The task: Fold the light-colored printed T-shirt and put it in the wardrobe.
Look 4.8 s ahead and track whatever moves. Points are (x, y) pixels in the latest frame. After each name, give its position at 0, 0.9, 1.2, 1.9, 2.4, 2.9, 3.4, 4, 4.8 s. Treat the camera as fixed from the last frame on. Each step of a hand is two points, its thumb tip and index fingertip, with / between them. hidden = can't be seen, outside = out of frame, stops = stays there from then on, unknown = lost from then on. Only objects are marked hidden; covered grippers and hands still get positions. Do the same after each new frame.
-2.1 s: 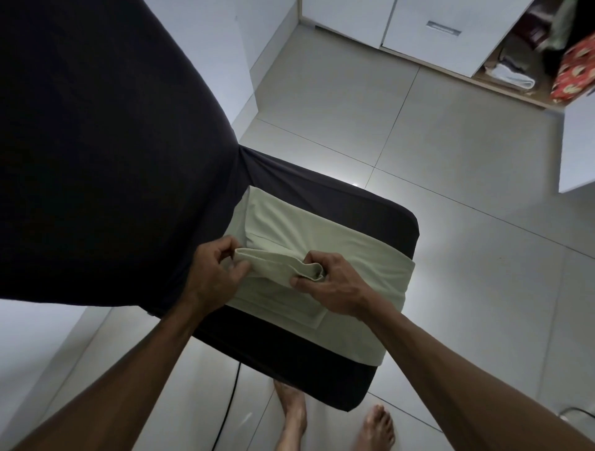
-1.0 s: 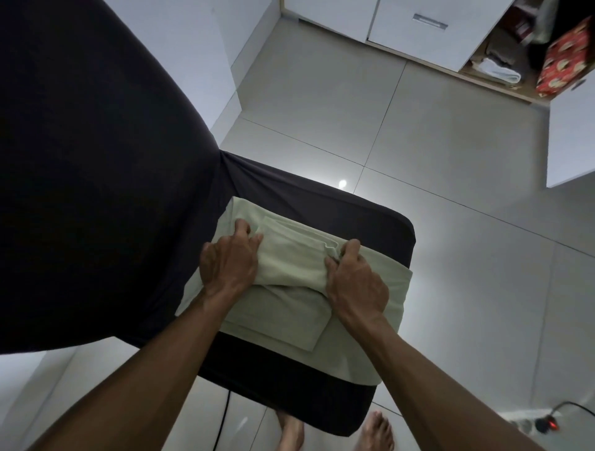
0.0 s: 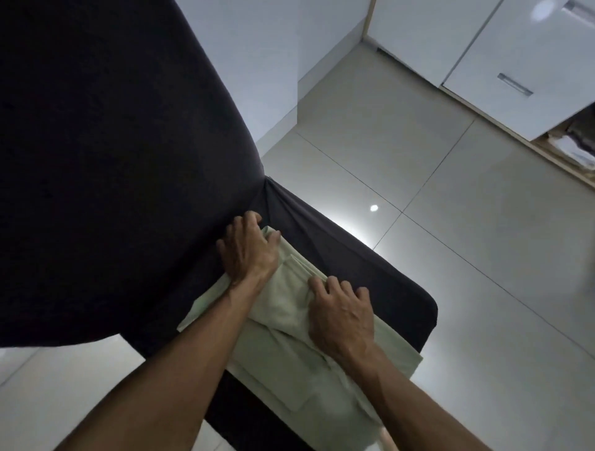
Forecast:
light green printed T-shirt: (297, 344) (306, 346) (317, 355) (330, 356) (343, 367) (374, 394) (419, 434) outside (315, 357)
left hand: (273, 228)/(262, 224) (354, 378)/(340, 405) (368, 401)/(379, 420) (374, 413)/(346, 414) (385, 443)/(381, 437) outside outside outside (266, 332)/(255, 336)
right hand: (318, 312)/(315, 291) (363, 336)/(350, 311) (409, 349)/(397, 332) (401, 386)/(387, 355) (419, 410)/(398, 373) (464, 439)/(454, 423) outside (517, 450)/(498, 439) (292, 296)/(308, 297)

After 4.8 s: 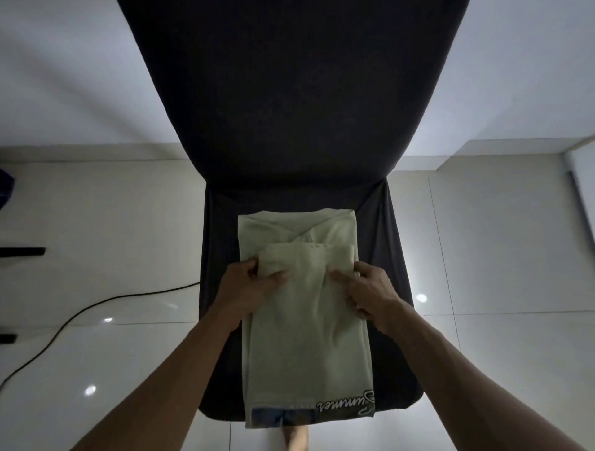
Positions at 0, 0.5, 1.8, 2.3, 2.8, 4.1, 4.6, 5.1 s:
light green printed T-shirt: (303, 321) (306, 308) (307, 320) (303, 317) (302, 320) (281, 392) (309, 268) (310, 327)
left hand: (290, 270)/(278, 268) (268, 228)/(263, 241) (267, 369)/(248, 370) (253, 356)/(246, 366) (298, 345)/(283, 348) (228, 330)/(240, 352) (232, 222)/(238, 230) (264, 361)/(252, 373)
right hand: (328, 267)/(336, 281) (341, 231)/(340, 248) (357, 363)/(373, 353) (360, 345)/(372, 337) (345, 345)/(358, 342) (343, 350)/(330, 358) (378, 219)/(368, 242) (358, 367)/(368, 364)

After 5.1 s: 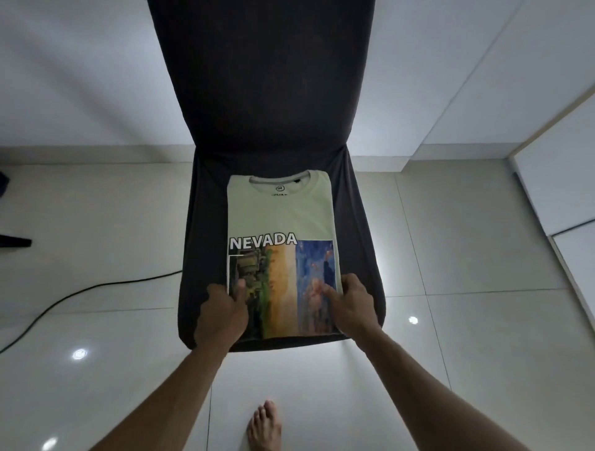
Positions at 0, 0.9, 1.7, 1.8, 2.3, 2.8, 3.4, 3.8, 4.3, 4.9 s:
light green printed T-shirt: (282, 253) (281, 254) (281, 254) (281, 254) (285, 259) (284, 257) (284, 254) (336, 218) hidden hidden
left hand: (241, 280)/(230, 296) (261, 208)/(241, 188) (249, 292)/(224, 279) (247, 299)/(229, 299) (234, 328)/(230, 341) (258, 263)/(236, 272) (252, 230)/(258, 231) (304, 173)/(310, 172) unknown
right hand: (323, 280)/(332, 284) (294, 209)/(301, 188) (317, 282)/(337, 263) (320, 286)/(336, 280) (333, 313)/(348, 316) (320, 264)/(331, 266) (321, 232)/(317, 246) (392, 191)/(375, 209) unknown

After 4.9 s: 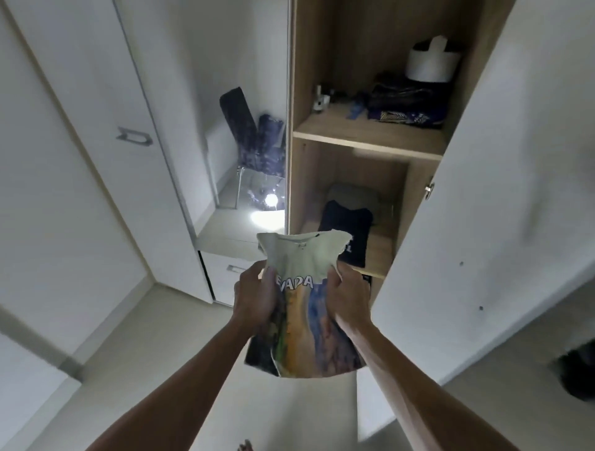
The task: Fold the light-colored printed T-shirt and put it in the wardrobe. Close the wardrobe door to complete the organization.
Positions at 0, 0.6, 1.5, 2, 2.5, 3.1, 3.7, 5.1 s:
light green printed T-shirt: (303, 299) (338, 249) (346, 237) (343, 242) stops
white wardrobe door: (502, 214) (502, 214) (502, 214) (502, 214) (502, 214) (502, 214) (502, 214) outside
left hand: (272, 264)/(274, 259) (323, 208)/(326, 207) (334, 210)/(332, 209) (329, 227)/(323, 237) (324, 231)/(316, 236) (321, 238)/(321, 231) (305, 215)/(306, 205) outside
right hand: (336, 273)/(330, 287) (359, 218)/(353, 224) (364, 216)/(361, 217) (359, 233)/(365, 233) (361, 233)/(355, 249) (357, 243)/(366, 237) (354, 220)/(358, 214) outside

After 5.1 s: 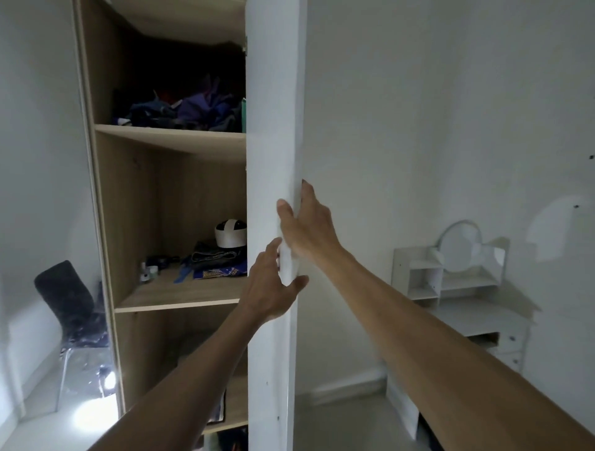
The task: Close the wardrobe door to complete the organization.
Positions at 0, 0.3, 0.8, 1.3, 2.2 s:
white wardrobe door: (273, 205) (269, 203) (208, 210) (181, 195) (198, 170)
left hand: (309, 275)/(280, 237) (300, 286)/(275, 243) (175, 285)/(156, 234) (90, 264)/(75, 209) (143, 203)/(120, 174)
right hand: (283, 198)/(298, 182) (274, 197)/(291, 176) (162, 198)/(158, 181) (122, 200)/(126, 175) (150, 172)/(157, 149)

